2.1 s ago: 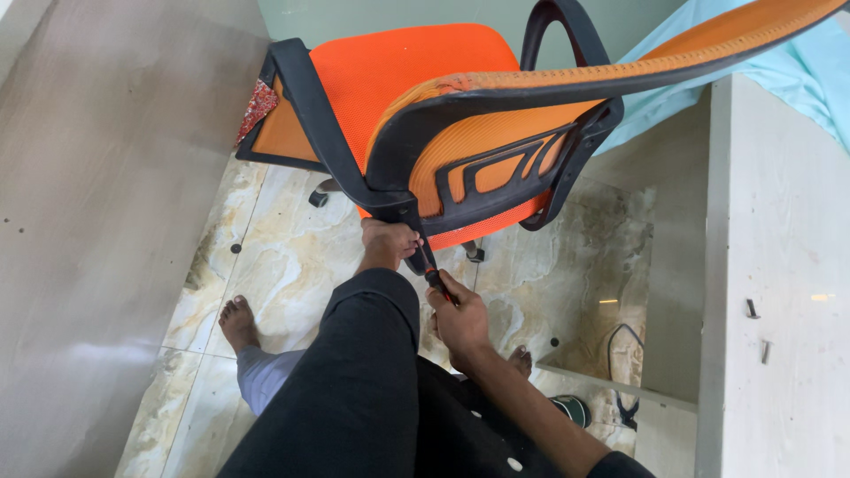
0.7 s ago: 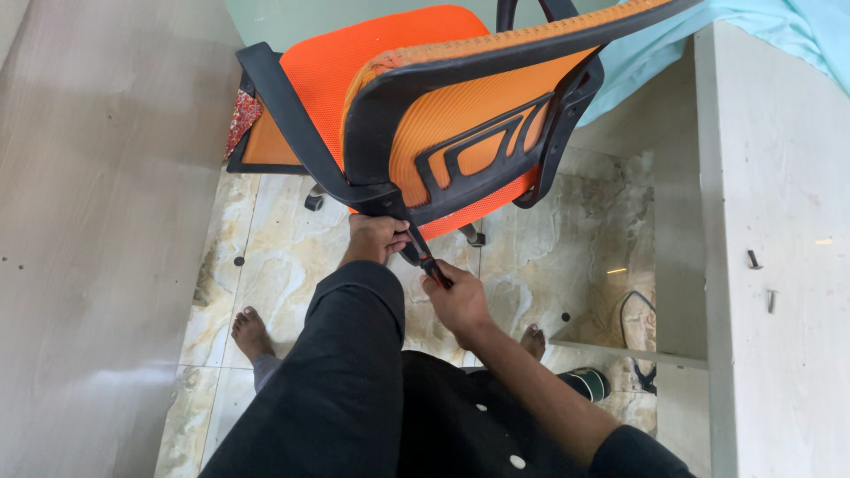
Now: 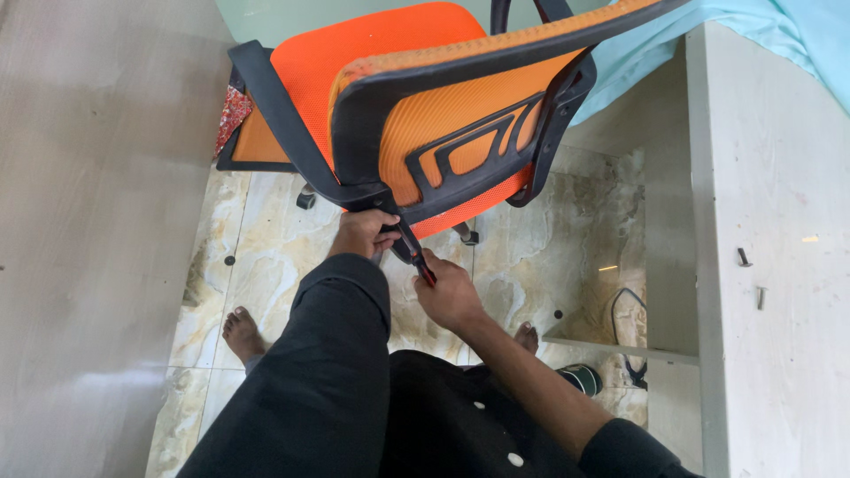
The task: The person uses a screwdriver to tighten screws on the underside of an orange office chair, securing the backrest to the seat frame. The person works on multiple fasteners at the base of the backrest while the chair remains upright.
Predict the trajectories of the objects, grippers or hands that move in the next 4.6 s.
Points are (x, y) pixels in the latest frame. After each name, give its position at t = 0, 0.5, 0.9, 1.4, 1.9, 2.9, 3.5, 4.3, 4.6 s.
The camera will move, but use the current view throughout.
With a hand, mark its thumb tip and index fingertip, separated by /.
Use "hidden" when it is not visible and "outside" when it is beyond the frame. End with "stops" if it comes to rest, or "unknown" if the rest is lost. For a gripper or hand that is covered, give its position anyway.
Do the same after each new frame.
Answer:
orange mesh office chair: (449, 114) (447, 137) (449, 140) (434, 120) (423, 125) stops
screwdriver with red and black handle: (417, 258) (454, 258) (520, 203) (518, 199) (541, 248) (535, 197) (524, 194) (518, 196) (509, 197)
small dark screw: (742, 258) (742, 258) (742, 258) (742, 258) (742, 258) (742, 258) (793, 250) (755, 232) (739, 225)
left hand: (398, 216)/(389, 212) (384, 204)/(374, 218) (415, 180)/(349, 221) (362, 145)/(303, 170) (514, 209)/(506, 195) (546, 209)/(533, 203) (533, 204)/(521, 202) (515, 206)/(511, 201) (511, 211)/(506, 215)
right hand: (419, 279)/(424, 254) (461, 276)/(456, 268) (513, 221)/(513, 216) (510, 210)/(512, 213) (545, 262)/(541, 266) (746, 254)/(773, 250) (757, 259)/(780, 266) (767, 231)/(759, 231) (715, 220)/(711, 212)

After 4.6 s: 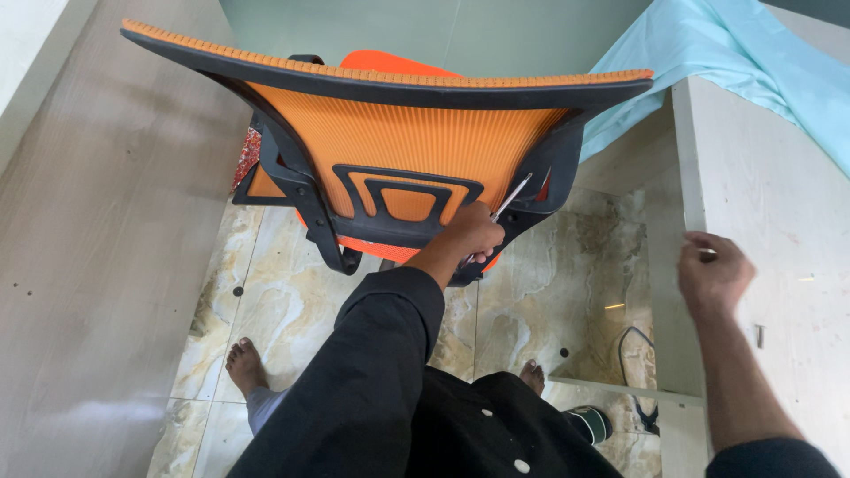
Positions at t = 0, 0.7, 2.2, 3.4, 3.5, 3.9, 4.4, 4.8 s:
screwdriver with red and black handle: (491, 222) (470, 223) (438, 243) (433, 241) (428, 238) (434, 235) (389, 219) (352, 192)
small dark screw: (708, 251) (491, 270) hidden hidden hidden hidden hidden hidden
left hand: (493, 235)/(489, 239) (467, 240)/(470, 217) (434, 257)/(436, 242) (430, 255)/(433, 241) (426, 254)/(428, 240) (433, 248)/(433, 238) (401, 228)/(366, 192) (371, 183)/(362, 179)
right hand: (691, 248)/(687, 241) (492, 270)/(494, 264) (485, 256)/(491, 252) (497, 241)/(504, 235) (497, 243)/(504, 237) (495, 247)/(504, 242) (487, 253)/(493, 250) (483, 256)/(490, 256)

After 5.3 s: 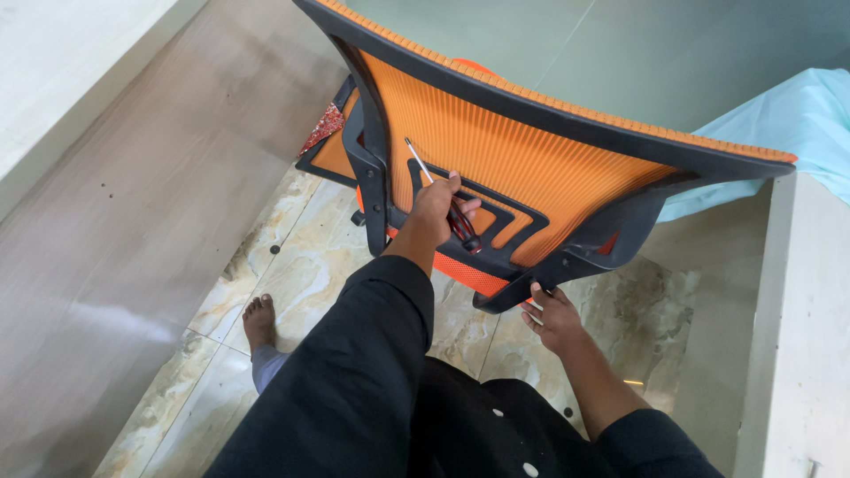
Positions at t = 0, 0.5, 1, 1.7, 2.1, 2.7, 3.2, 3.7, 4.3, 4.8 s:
orange mesh office chair: (486, 165) (485, 170) (485, 174) (488, 172) (487, 170) (492, 171) (492, 178) stops
screwdriver with red and black handle: (441, 194) (424, 191) (429, 187) (443, 180) (441, 182) (444, 183) (442, 188) (446, 191) stops
left hand: (454, 170)/(464, 181) (434, 159)/(438, 175) (451, 171)/(453, 177) (465, 173)/(460, 180) (462, 173)/(455, 180) (467, 170)/(462, 182) (467, 179)/(462, 186) (468, 179)/(458, 187) stops
right hand: (534, 283)/(535, 283) (534, 289)/(532, 289) (534, 274)/(531, 274) (544, 279)/(538, 275) (543, 284)/(537, 278) (543, 273)/(542, 275) (554, 279)/(548, 278) stops

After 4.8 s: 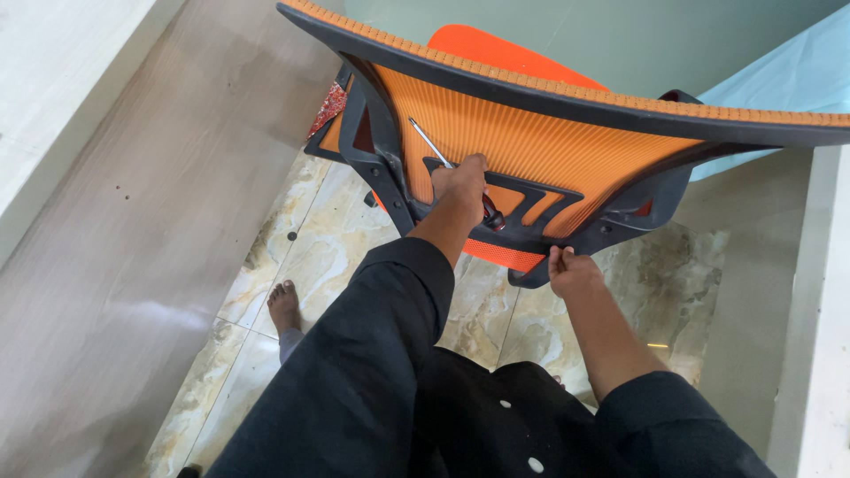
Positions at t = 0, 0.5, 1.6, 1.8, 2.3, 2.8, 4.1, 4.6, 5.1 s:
right hand: (571, 249)/(565, 247) (585, 248)/(571, 244) (581, 247)/(575, 243) (579, 244)/(571, 241) (585, 243)/(574, 240) (585, 240)/(576, 236) (563, 244)/(575, 259) stops

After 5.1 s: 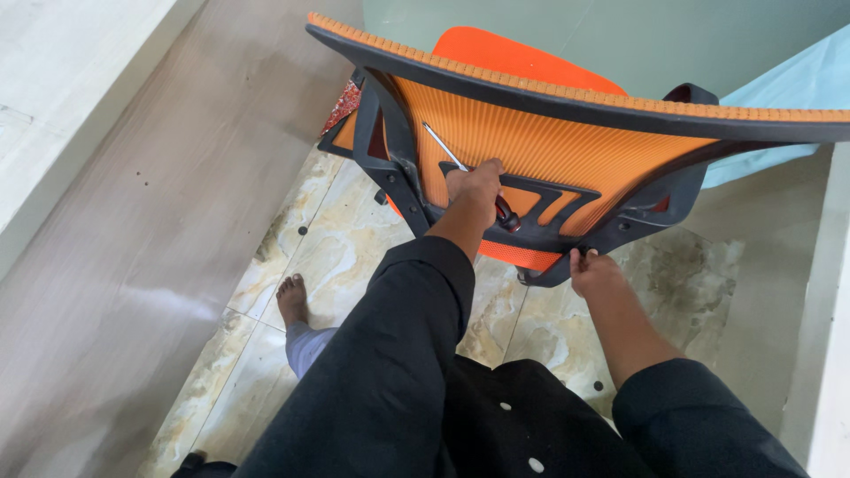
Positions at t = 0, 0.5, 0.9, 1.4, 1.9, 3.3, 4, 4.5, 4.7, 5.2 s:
screwdriver with red and black handle: (471, 178) (474, 179) (473, 180) (473, 188) (473, 187) (475, 194) stops
left hand: (499, 164)/(485, 175) (502, 167)/(489, 176) (502, 169)/(490, 180) (502, 175)/(488, 185) (504, 174)/(490, 183) (502, 182)/(489, 191) stops
right hand: (580, 251)/(590, 261) (585, 249)/(590, 261) (588, 243)/(590, 255) (592, 248)/(584, 260) (592, 247)/(574, 252) (580, 254)/(594, 262) (581, 256)/(575, 268) (584, 251)/(586, 260) (591, 250)/(583, 260) (608, 254)/(595, 254)

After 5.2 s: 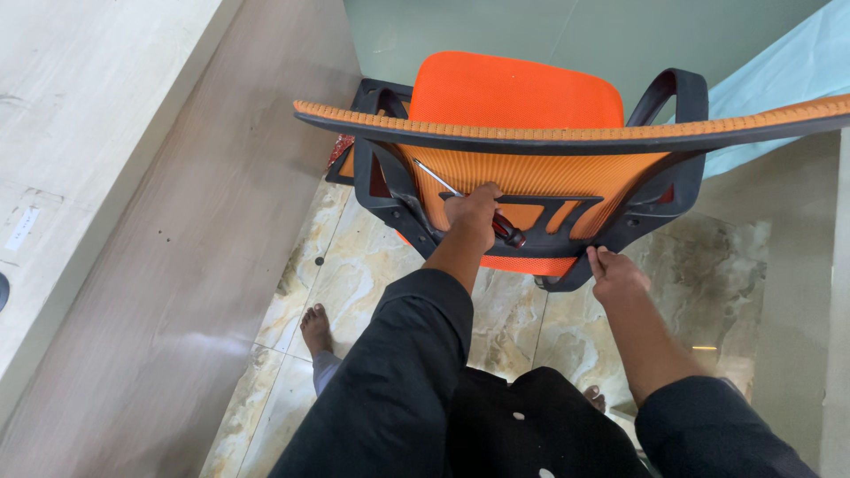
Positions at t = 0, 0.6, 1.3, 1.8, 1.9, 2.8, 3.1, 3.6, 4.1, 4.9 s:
orange mesh office chair: (522, 170) (524, 170) (520, 173) (525, 164) (529, 164) (572, 165) (586, 166) (553, 172) (562, 175) (540, 175)
screwdriver with red and black handle: (469, 203) (471, 203) (467, 203) (466, 203) (472, 204) (516, 159) (527, 181) (521, 206) (501, 209) (472, 238)
left hand: (496, 189)/(484, 198) (499, 190)/(486, 198) (495, 188)/(484, 199) (500, 181)/(482, 191) (502, 181)/(488, 191) (543, 139)/(521, 147) (558, 179)/(542, 169) (544, 213)/(510, 165) (508, 216)/(495, 191) (502, 265)/(469, 242)
right hand: (615, 244)/(602, 246) (612, 244)/(605, 245) (618, 269)/(621, 274) (552, 277)/(575, 279) (555, 275)/(573, 281) (566, 310)/(581, 314) (587, 313)/(599, 320) (585, 314)/(596, 316) (596, 319)/(608, 325) (593, 308)/(606, 313)

